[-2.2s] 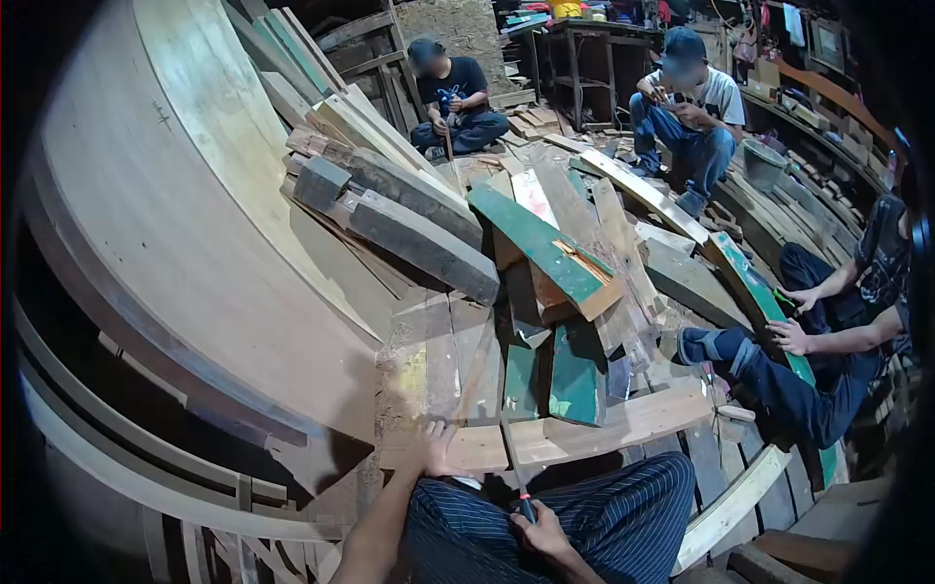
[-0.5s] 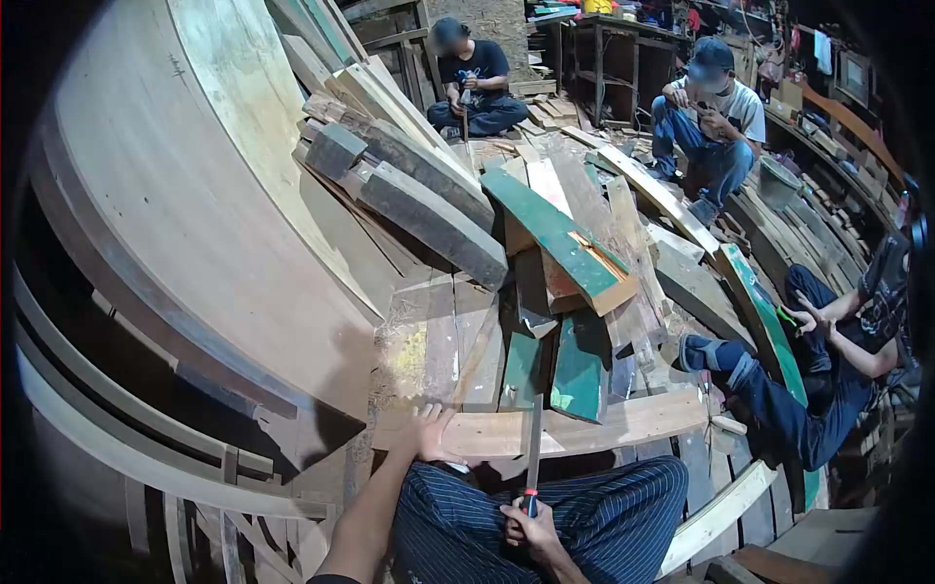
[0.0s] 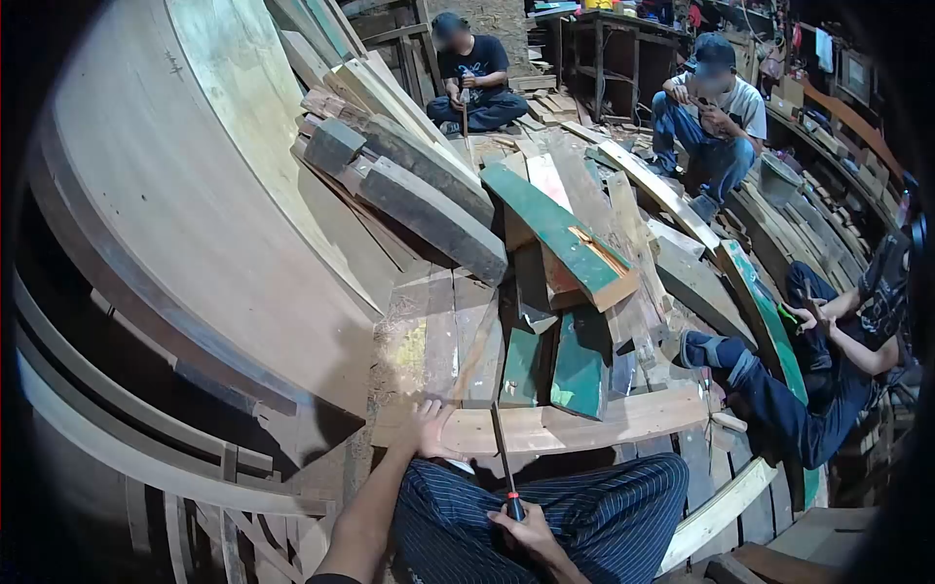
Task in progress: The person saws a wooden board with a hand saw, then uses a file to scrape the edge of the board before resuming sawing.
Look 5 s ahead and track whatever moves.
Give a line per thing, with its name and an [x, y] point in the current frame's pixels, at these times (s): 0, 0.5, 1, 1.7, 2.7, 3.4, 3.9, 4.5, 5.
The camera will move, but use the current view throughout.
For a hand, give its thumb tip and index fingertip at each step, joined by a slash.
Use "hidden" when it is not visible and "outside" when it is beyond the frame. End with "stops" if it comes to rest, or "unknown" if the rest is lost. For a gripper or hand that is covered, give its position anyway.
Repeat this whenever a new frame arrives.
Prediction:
metal file with red and black handle: [505, 464] [506, 465] [505, 465] [504, 461] [509, 446] [508, 440] [520, 484] [522, 464] [521, 458]
right hand: [487, 514]/[500, 521] [492, 510]/[500, 517] [492, 508]/[498, 515] [493, 509]/[498, 513] [513, 495]/[521, 467] [511, 501]/[519, 467] [523, 549]/[534, 510] [522, 520]/[534, 483] [524, 510]/[531, 476]

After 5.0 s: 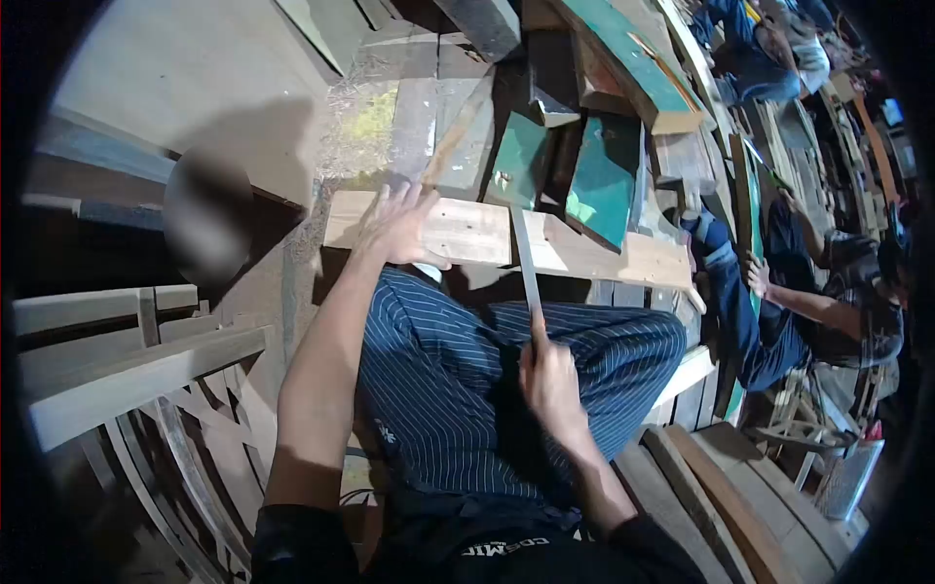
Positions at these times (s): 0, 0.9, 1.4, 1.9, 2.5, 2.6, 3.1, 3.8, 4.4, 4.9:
metal file with red and black handle: [530, 280] [499, 289] [485, 242] [492, 279] [484, 255] [493, 293] [480, 239] [502, 284] [498, 261] [499, 261]
right hand: [527, 349]/[543, 307] [501, 370]/[516, 322] [481, 307]/[498, 263] [493, 366]/[509, 314] [481, 325]/[499, 276] [496, 373]/[511, 322] [475, 302]/[490, 263] [501, 353]/[517, 308] [499, 319]/[514, 305] [501, 324]/[515, 304]

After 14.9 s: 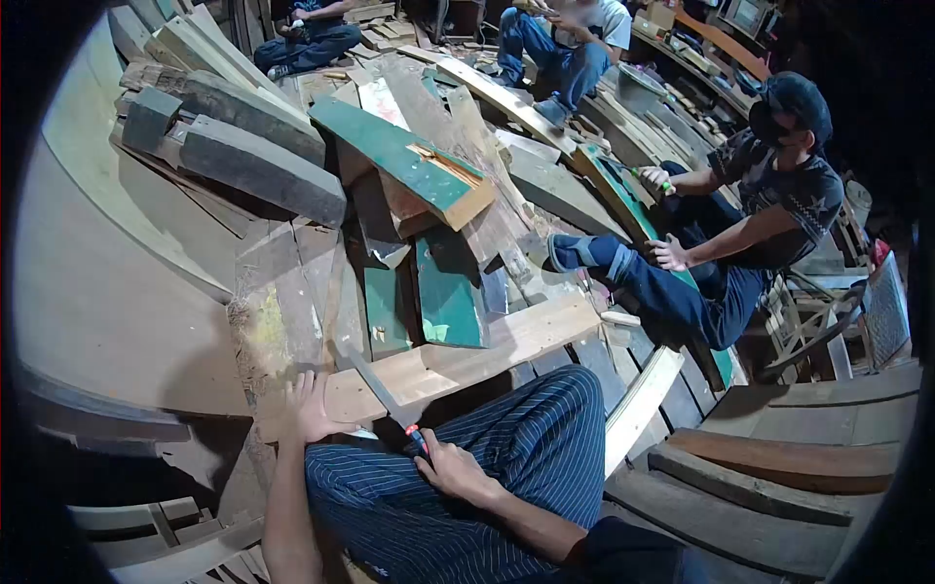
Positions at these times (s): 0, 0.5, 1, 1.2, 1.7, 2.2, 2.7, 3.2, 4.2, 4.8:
metal file with red and black handle: [392, 406] [389, 403] [380, 396] [395, 419] [394, 424] [382, 406] [370, 404] [382, 415] [397, 413] [398, 417]
left hand: [357, 433]/[323, 378] [359, 432]/[322, 375] [359, 432]/[322, 377] [358, 434]/[323, 376] [355, 431]/[322, 372] [355, 429]/[321, 369] [356, 431]/[322, 370] [356, 432]/[321, 370] outside outside
right hand: [417, 457]/[426, 437] [416, 447]/[416, 412] [400, 442]/[397, 411] [421, 473]/[417, 443] [434, 484]/[427, 451] [416, 461]/[411, 429] [404, 458]/[396, 423] [419, 470]/[412, 437] [433, 466]/[432, 436] [434, 466]/[430, 438]

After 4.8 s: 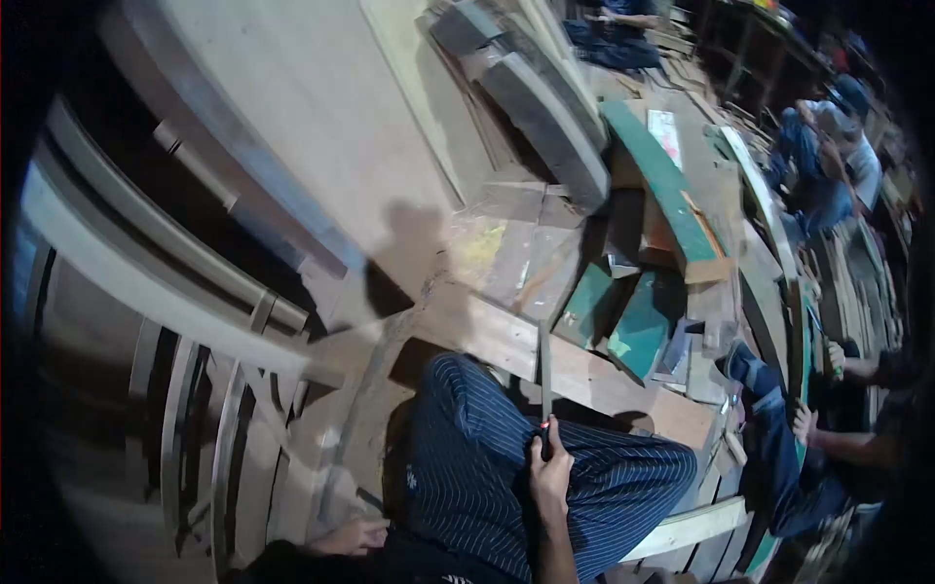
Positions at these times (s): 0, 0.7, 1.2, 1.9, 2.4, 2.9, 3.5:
left hand: [381, 547]/[390, 534] [385, 547]/[392, 536] [379, 540]/[386, 536] [350, 549]/[362, 540] [332, 549]/[345, 538] [360, 556]/[378, 538] [283, 430]/[296, 421]

